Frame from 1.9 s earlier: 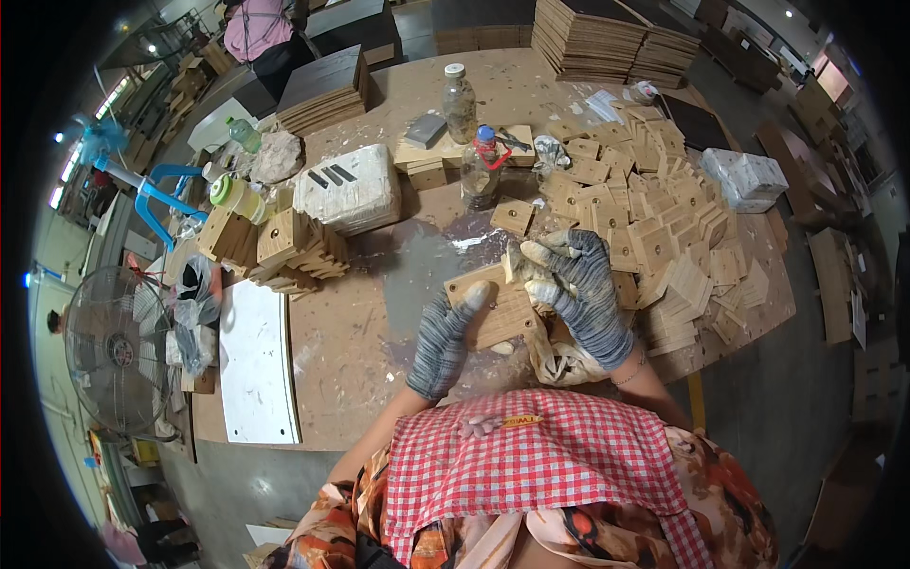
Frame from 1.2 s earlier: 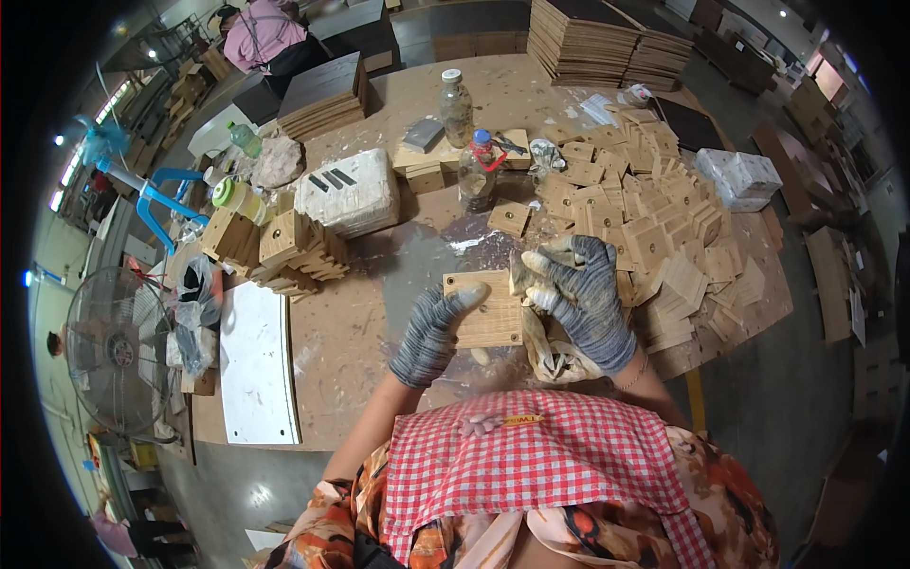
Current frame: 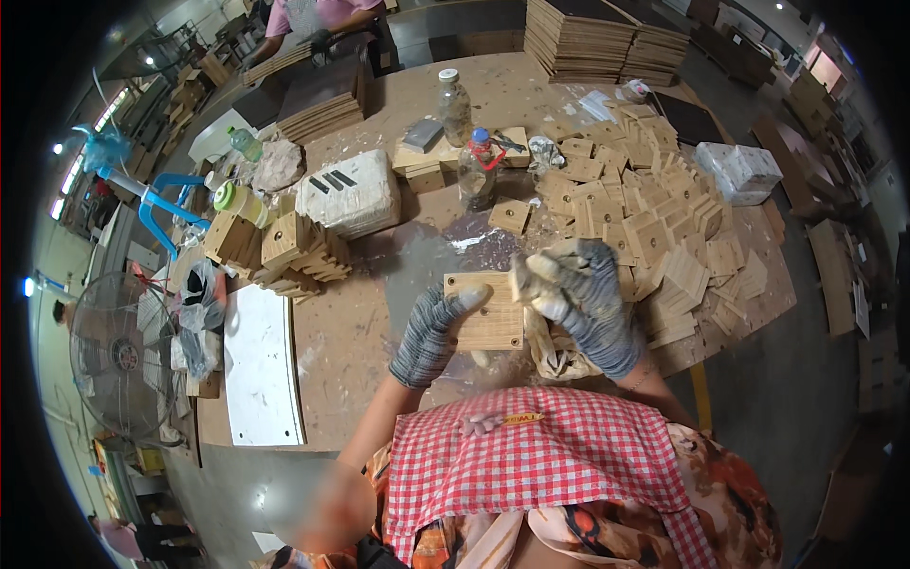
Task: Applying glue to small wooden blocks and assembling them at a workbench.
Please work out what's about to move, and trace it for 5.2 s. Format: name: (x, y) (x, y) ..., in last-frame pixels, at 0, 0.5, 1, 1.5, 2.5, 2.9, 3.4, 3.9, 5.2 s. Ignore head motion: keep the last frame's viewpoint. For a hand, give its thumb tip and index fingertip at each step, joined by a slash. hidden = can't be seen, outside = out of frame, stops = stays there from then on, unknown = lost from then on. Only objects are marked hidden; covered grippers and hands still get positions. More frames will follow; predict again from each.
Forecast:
square wooden block with drilled holes: (485, 310) (469, 278) (491, 267) (487, 275) (485, 266) (483, 273) (500, 277) (497, 285) (486, 291)
worn folded sandpaper piece: (525, 277) (521, 327) (510, 317) (549, 267) (506, 318) (537, 272) (574, 258) (548, 275) (508, 267)
left hand: (476, 291)/(486, 300) (448, 260)/(463, 258) (470, 272)/(476, 267) (466, 272)/(481, 272) (459, 274)/(470, 289) (468, 282)/(477, 274) (472, 279)/(489, 270) (465, 287)/(501, 278) (498, 310)/(483, 293)
right hand: (538, 306)/(536, 262) (533, 352)/(527, 317) (525, 332)/(523, 295) (562, 289)/(567, 253) (509, 345)/(507, 305) (544, 300)/(551, 266) (595, 274)/(579, 253) (569, 284)/(550, 269) (514, 291)/(521, 252)

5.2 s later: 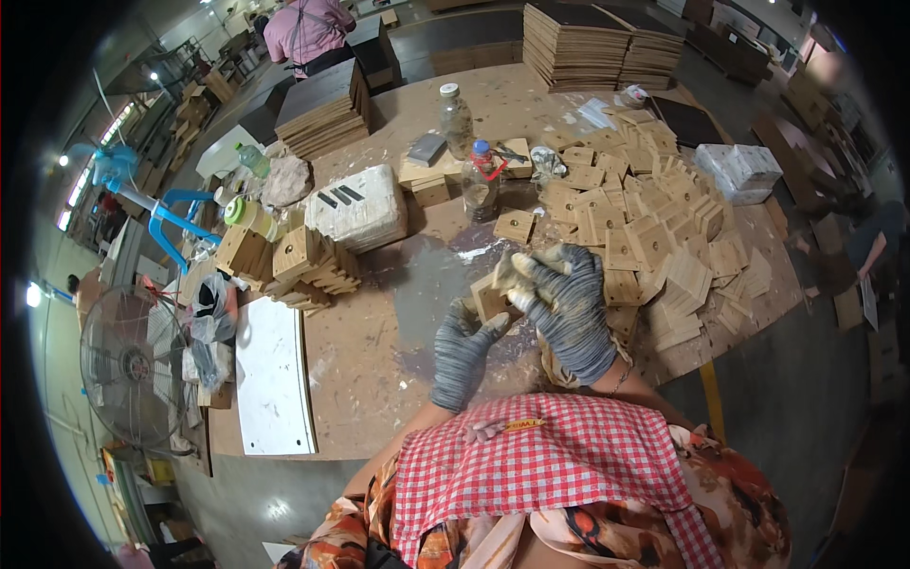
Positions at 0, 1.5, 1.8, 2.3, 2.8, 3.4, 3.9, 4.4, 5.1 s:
square wooden block with drilled holes: (492, 299) (481, 282) (479, 277) (479, 272) (485, 275) (488, 268) (484, 278) (472, 312) hidden
worn folded sandpaper piece: (512, 275) (532, 288) (545, 293) (502, 317) (533, 263) (497, 313) (537, 271) hidden hidden
stained cream cloth rag: (559, 367) (559, 367) (559, 367) (559, 367) (559, 367) (559, 367) (559, 367) (559, 367) (506, 286)
left hand: (504, 317)/(490, 301) (477, 287)/(485, 273) (458, 277)/(467, 268) (458, 275)/(472, 274) (468, 290)/(480, 288) (469, 285)/(478, 292) (466, 289)/(478, 280) (467, 312)/(473, 304) (507, 326)/(501, 319)
right hand: (518, 297)/(524, 259) (543, 316)/(544, 278) (553, 321)/(557, 282) (506, 341)/(504, 304) (542, 284)/(550, 248) (509, 329)/(508, 288) (548, 294)/(556, 260) (506, 338)/(515, 306) (506, 321)/(495, 300)

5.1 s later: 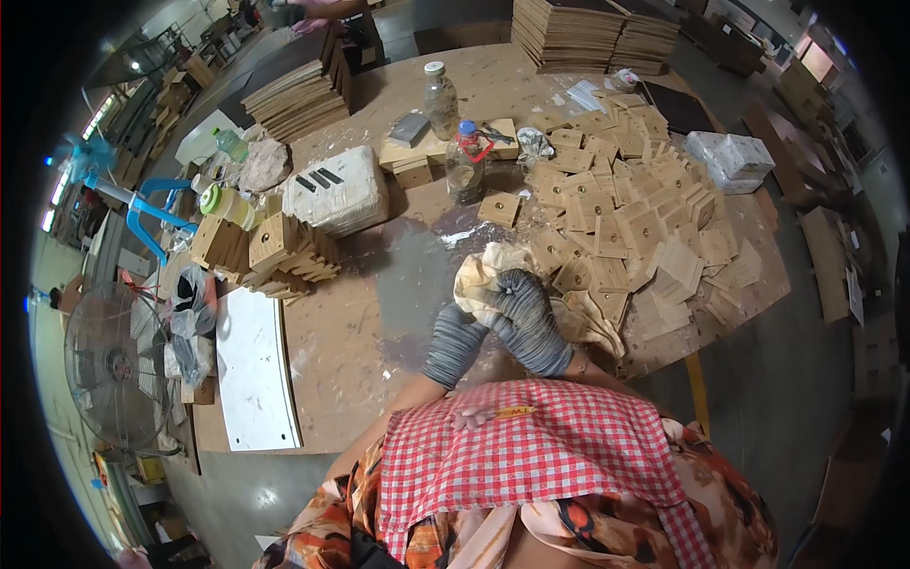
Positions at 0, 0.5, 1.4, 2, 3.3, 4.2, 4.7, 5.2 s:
square wooden block with drilled holes: hidden hidden (482, 297) (496, 301) (458, 288) (456, 302) (469, 309) (467, 331)
stained cream cloth rag: (496, 277) (494, 289) (510, 276) (528, 262) (528, 315) (557, 317) (522, 342) (526, 342)
left hand: (494, 314)/(487, 307) (489, 320)/(480, 305) (489, 317)/(480, 295) (489, 306)/(488, 299) (444, 294)/(451, 284) (453, 322)/(457, 299) (466, 327)/(474, 311) (463, 340)/(471, 329)
right hand: (493, 311)/(482, 288) (498, 303)/(493, 282) (514, 286)/(510, 267) (530, 268)/(529, 249) (526, 328)/(517, 313) (500, 328)/(495, 312) (479, 377)/(475, 365) (517, 326)/(515, 311)

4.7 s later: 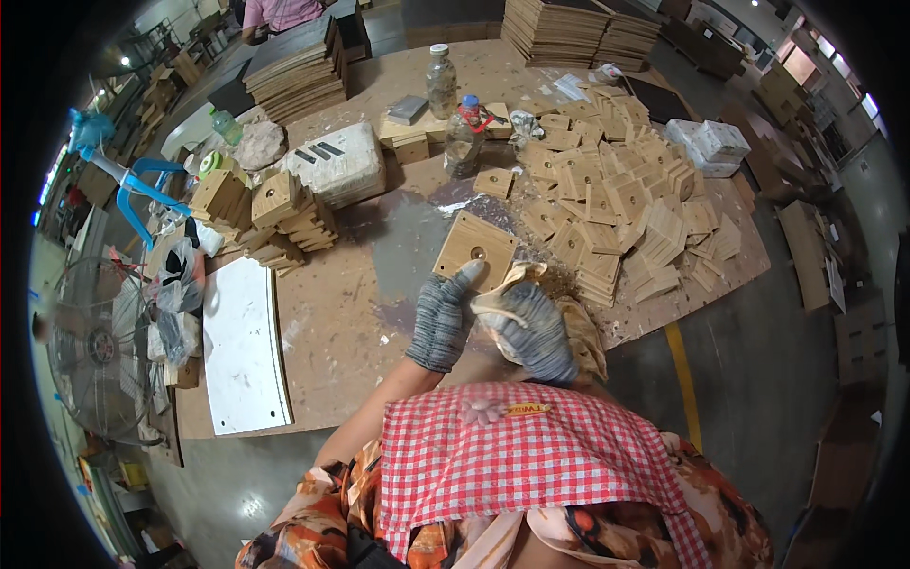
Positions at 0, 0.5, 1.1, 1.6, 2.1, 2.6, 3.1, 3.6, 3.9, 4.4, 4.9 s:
square wooden block with drilled holes: (476, 252) (474, 277) (435, 283) (465, 285) (479, 263) (471, 239) (466, 239) (468, 240) (470, 254) (422, 269) (419, 271)
stained cream cloth rag: (526, 289) (525, 293) (538, 272) (474, 215) stops
left hand: (475, 267)/(480, 257) (471, 283)/(476, 276) (424, 284)/(433, 277) (452, 294)/(463, 276) (462, 286)/(466, 266) (448, 276)/(442, 227) (443, 296)/(434, 227) (444, 273)/(433, 226) (447, 278)/(441, 236) (417, 264)/(417, 258) (418, 257)/(422, 259)
right hand: (487, 320)/(484, 306) (523, 268)/(520, 254) (527, 253)/(534, 235) (504, 260)/(499, 243) (492, 268)/(490, 246) (490, 270)/(492, 257) (486, 270)/(490, 262) (524, 233)/(528, 205) (493, 246)/(495, 227) (494, 291)/(505, 261) (494, 277)/(500, 254)

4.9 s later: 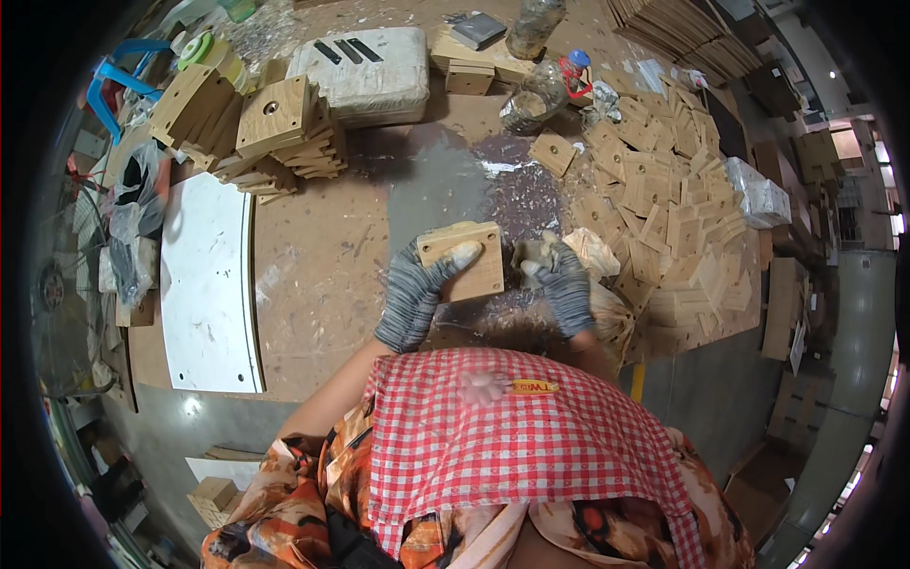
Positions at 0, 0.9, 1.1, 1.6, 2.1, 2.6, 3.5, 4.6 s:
square wooden block with drilled holes: (462, 262) (480, 274) (481, 276) (468, 259) (478, 251) (489, 257) (477, 268) (494, 283)
worn folded sandpaper piece: (532, 257) (550, 242) (562, 231) (512, 254) (516, 274) (523, 276) (517, 255) (569, 223)
left hand: (469, 250)/(465, 241) (488, 252)/(483, 254) (488, 251)/(494, 257) (473, 243)/(474, 247) (491, 264)/(471, 238) (496, 271)/(485, 237) (484, 243)/(486, 244) (502, 260)/(497, 259)
right hand: (527, 267)/(538, 240) (561, 270)/(553, 228) (603, 264)/(571, 213) (547, 276)/(531, 262) (541, 271)/(528, 249) (525, 281)/(520, 254) (531, 283)/(536, 255) (572, 245)/(585, 213)

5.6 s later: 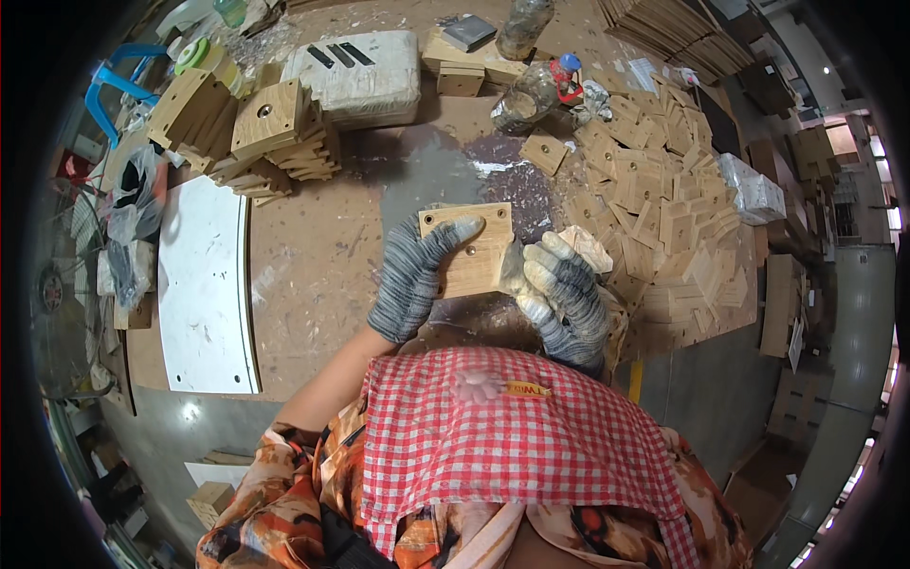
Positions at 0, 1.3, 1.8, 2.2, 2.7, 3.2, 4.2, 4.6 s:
square wooden block with drilled holes: (468, 250) (482, 259) (475, 268) (471, 271) (469, 291) (447, 264) stops
worn folded sandpaper piece: (513, 267) (556, 234) (524, 245) (544, 246) (545, 234) (523, 254) stops
left hand: (471, 223)/(474, 229) (499, 285)/(486, 239) (493, 291)/(482, 250) (490, 297)/(489, 257) (448, 282)/(481, 267) (429, 220)/(450, 236) (452, 246)/(431, 219) (447, 258)/(439, 222)
right hand: (528, 295)/(532, 268) (584, 253)/(577, 216) (549, 268)/(554, 231) (576, 278)/(575, 234) (559, 247)/(563, 217) (511, 280)/(524, 246) (548, 156)/(544, 141) (556, 65)/(572, 74)

